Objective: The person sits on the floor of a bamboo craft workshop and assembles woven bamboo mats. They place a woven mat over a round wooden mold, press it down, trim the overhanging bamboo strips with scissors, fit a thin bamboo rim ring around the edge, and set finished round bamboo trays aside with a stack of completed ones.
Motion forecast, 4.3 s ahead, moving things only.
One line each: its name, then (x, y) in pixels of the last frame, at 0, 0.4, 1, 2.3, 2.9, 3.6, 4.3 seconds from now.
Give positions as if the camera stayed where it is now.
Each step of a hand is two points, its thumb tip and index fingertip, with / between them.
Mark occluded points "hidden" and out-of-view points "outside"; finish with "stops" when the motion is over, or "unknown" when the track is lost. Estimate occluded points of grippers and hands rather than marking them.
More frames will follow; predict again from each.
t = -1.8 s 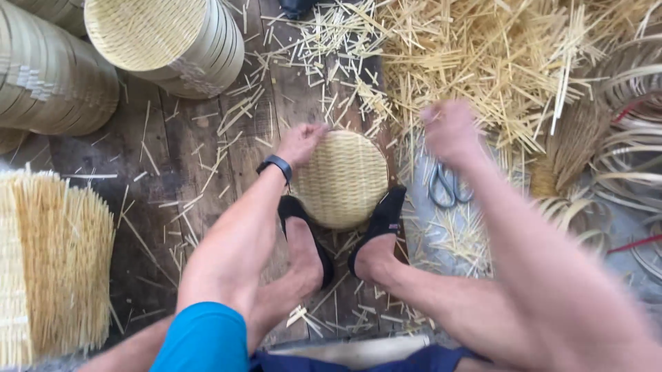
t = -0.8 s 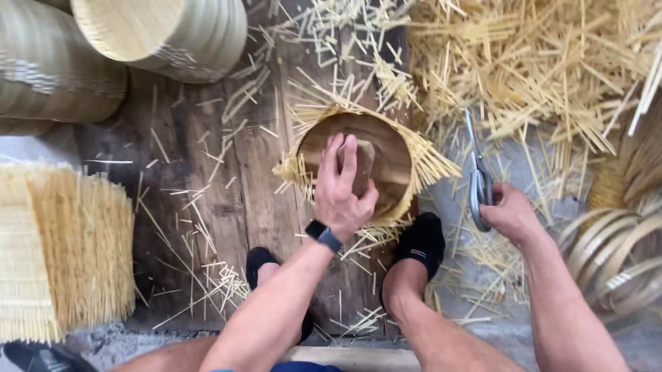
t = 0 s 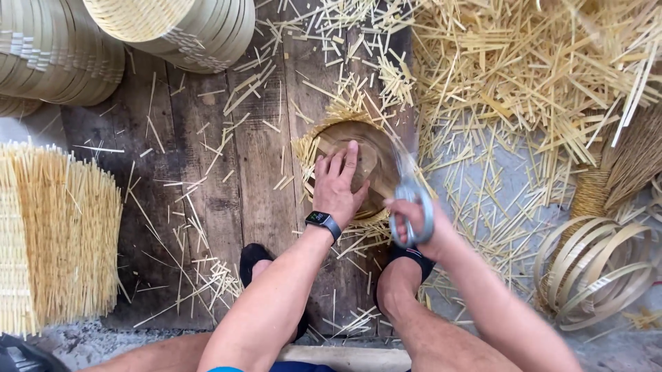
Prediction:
grey metal scissors: (410, 196) (463, 200) (422, 160) (421, 148) (435, 154) (434, 158) (418, 157)
round woven bamboo tray: (352, 165) (358, 164) (366, 168) (363, 161) (360, 160) (357, 165) (355, 174)
left hand: (367, 181)/(354, 137) (365, 184)/(366, 140) (368, 187)/(376, 142) (382, 182)/(341, 136) (375, 191)/(361, 135) (355, 196)/(369, 141) (345, 201)/(378, 166)
right hand: (398, 202)/(403, 211) (442, 192)/(463, 196) (428, 163)/(457, 163) (432, 165)/(453, 158) (442, 165)/(466, 166) (452, 170)/(461, 162) (438, 167)/(450, 165)

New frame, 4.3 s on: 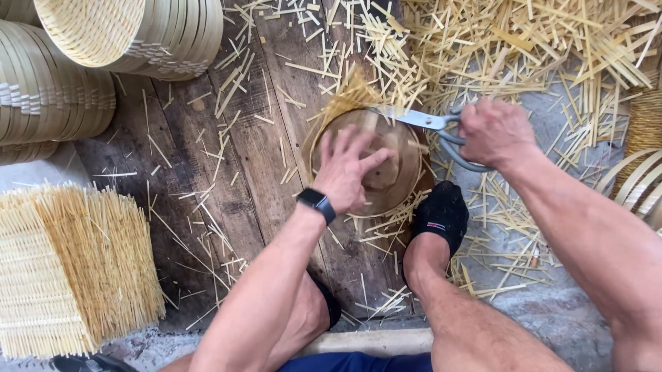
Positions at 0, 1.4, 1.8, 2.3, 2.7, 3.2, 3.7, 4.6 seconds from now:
grey metal scissors: (440, 124) (445, 128) (458, 118) (433, 121) (483, 90) (509, 133) stops
round wooden mold: (367, 161) (364, 157) (365, 160) (370, 166) (370, 163) (378, 188) (370, 194) (364, 191)
round woven bamboo tray: (366, 159) (364, 157) (365, 160) (370, 166) (370, 163) (378, 188) (370, 194) (364, 191)
left hand: (360, 190)/(390, 147) (377, 177)/(366, 120) (370, 185)/(384, 134) (365, 197)/(392, 154) (374, 212)/(402, 166) (372, 126)/(365, 121) (390, 137)/(379, 138) (320, 169)/(314, 168)
right hand: (465, 132)/(480, 127) (465, 140)/(484, 126) (469, 136)/(492, 132) (446, 136)/(473, 110) (485, 124)/(521, 99) (454, 138)/(465, 115) (412, 171)/(417, 168) (404, 178)/(419, 188)

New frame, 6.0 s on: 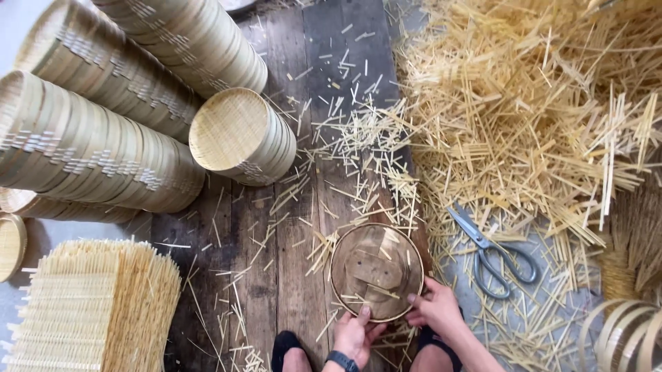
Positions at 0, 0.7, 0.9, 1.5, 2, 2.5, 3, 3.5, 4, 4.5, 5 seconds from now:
round wooden mold: (376, 272) (407, 255) (411, 257) (513, 268) (508, 267) (508, 265) (507, 263) (453, 245) (383, 250) stops
round woven bamboo tray: (376, 272) (401, 236) (405, 236) (374, 247) (388, 239) (225, 122) (229, 119) (233, 127) stops
woven bamboo mat: (68, 310) (68, 310) (68, 310) (68, 310) (68, 310) (68, 310) (68, 310) (68, 310) (68, 310) (65, 319) (93, 320)
left hand: (364, 304)/(366, 301) (371, 249)/(374, 236) (374, 249)/(379, 237) (330, 251)/(328, 242) (352, 284)/(372, 268) (230, 155)/(238, 144) (240, 154)/(243, 144) (349, 214)/(341, 207) (233, 265)/(200, 240) (102, 329)/(96, 317) (158, 330)/(123, 318)
right hand: (409, 295)/(415, 278) (400, 266)/(427, 251) (406, 270)/(428, 251) (498, 274)/(543, 271) (491, 268)/(535, 268) (493, 269)/(538, 272) (491, 268)/(540, 268) (481, 245)/(473, 239) (417, 267)/(411, 270) (411, 268)/(404, 270) (415, 272)/(408, 272)

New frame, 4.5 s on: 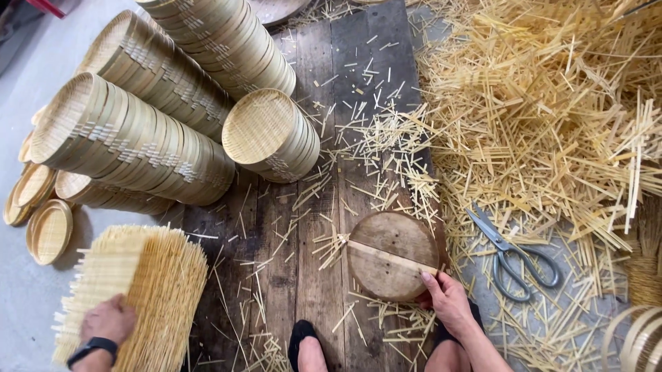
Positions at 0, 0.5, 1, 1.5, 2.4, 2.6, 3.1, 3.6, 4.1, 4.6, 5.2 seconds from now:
woven bamboo mat: (101, 289) (127, 292) (121, 296) (132, 293) (409, 253) (411, 248) (417, 233) (418, 242) (397, 250) stops
thin bamboo rim ring: hidden hidden hidden hidden hidden hidden hidden outside (382, 260) (349, 245) (387, 258)
left hand: (128, 305)/(123, 294) (178, 312)/(147, 298) (141, 312)/(127, 296) unknown
right hand: (425, 273)/(418, 276) (429, 277)/(421, 278) (428, 278)/(419, 278) (442, 273)/(442, 268) (452, 261)/(456, 254) (454, 262)/(459, 254) (605, 305)/(622, 304) outside (497, 224)/(491, 220) (432, 223)/(431, 232) (443, 253)/(449, 245)

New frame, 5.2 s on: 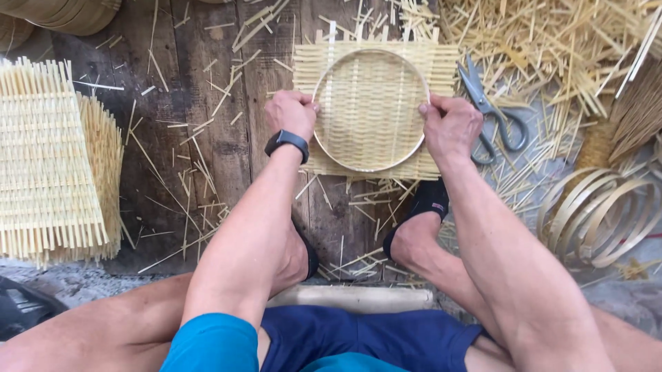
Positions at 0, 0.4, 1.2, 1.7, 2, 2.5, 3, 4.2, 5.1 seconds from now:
woven bamboo mat: (372, 109) (372, 109) (381, 101) (390, 91) (387, 110) (377, 102) stops
thin bamboo rim ring: (370, 110) (374, 113) (381, 110) (389, 105) (387, 110) (377, 102) stops
left hand: (312, 103)/(313, 98) (317, 107)/(314, 99) (332, 95)/(329, 86) (376, 54)/(381, 51) (381, 49)/(377, 59) (343, 37)/(339, 39) (329, 124)/(324, 114) (293, 137)/(308, 122) (330, 131)/(336, 119)
right hand: (424, 105)/(433, 94) (428, 104)/(436, 97) (406, 115)/(422, 85) (346, 156)/(350, 114) (396, 58)/(395, 57) (457, 41)/(450, 45) (386, 135)/(399, 130) (386, 219)/(392, 210) (404, 229)/(406, 226)

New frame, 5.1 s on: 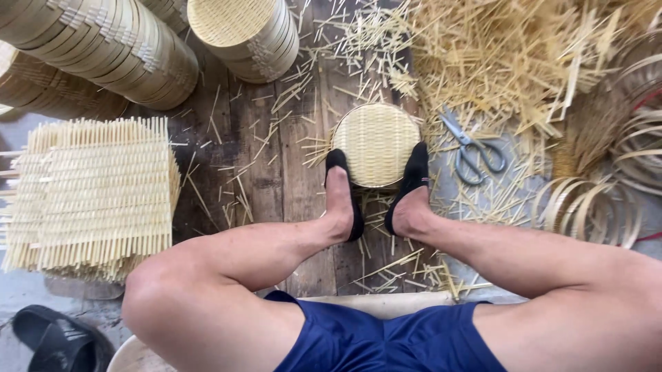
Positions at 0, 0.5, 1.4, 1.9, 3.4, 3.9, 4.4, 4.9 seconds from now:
grey metal scissors: (470, 147) (470, 147) (470, 147) (470, 147) (440, 117) (434, 108) (439, 111) (443, 121)
woven bamboo mat: (376, 145) (376, 145) (380, 117) (388, 125) (394, 119) (396, 124) (390, 128) (393, 120)
thin bamboo rim ring: (376, 145) (376, 145) (380, 117) hidden hidden hidden hidden hidden
left hand: (341, 148)/(345, 146) (321, 151)/(320, 150) (334, 103)/(332, 111) (341, 103)/(333, 105) (393, 143)/(389, 107) (382, 143)/(398, 111) (374, 148)/(399, 122) (405, 140)/(375, 97)
right hand: (413, 248)/(415, 247) (401, 198)/(415, 194) (417, 115)/(419, 122) (440, 131)/(436, 133) (448, 138)/(458, 137) (439, 129)/(457, 126) (450, 130)/(459, 129) (456, 137)/(465, 141)

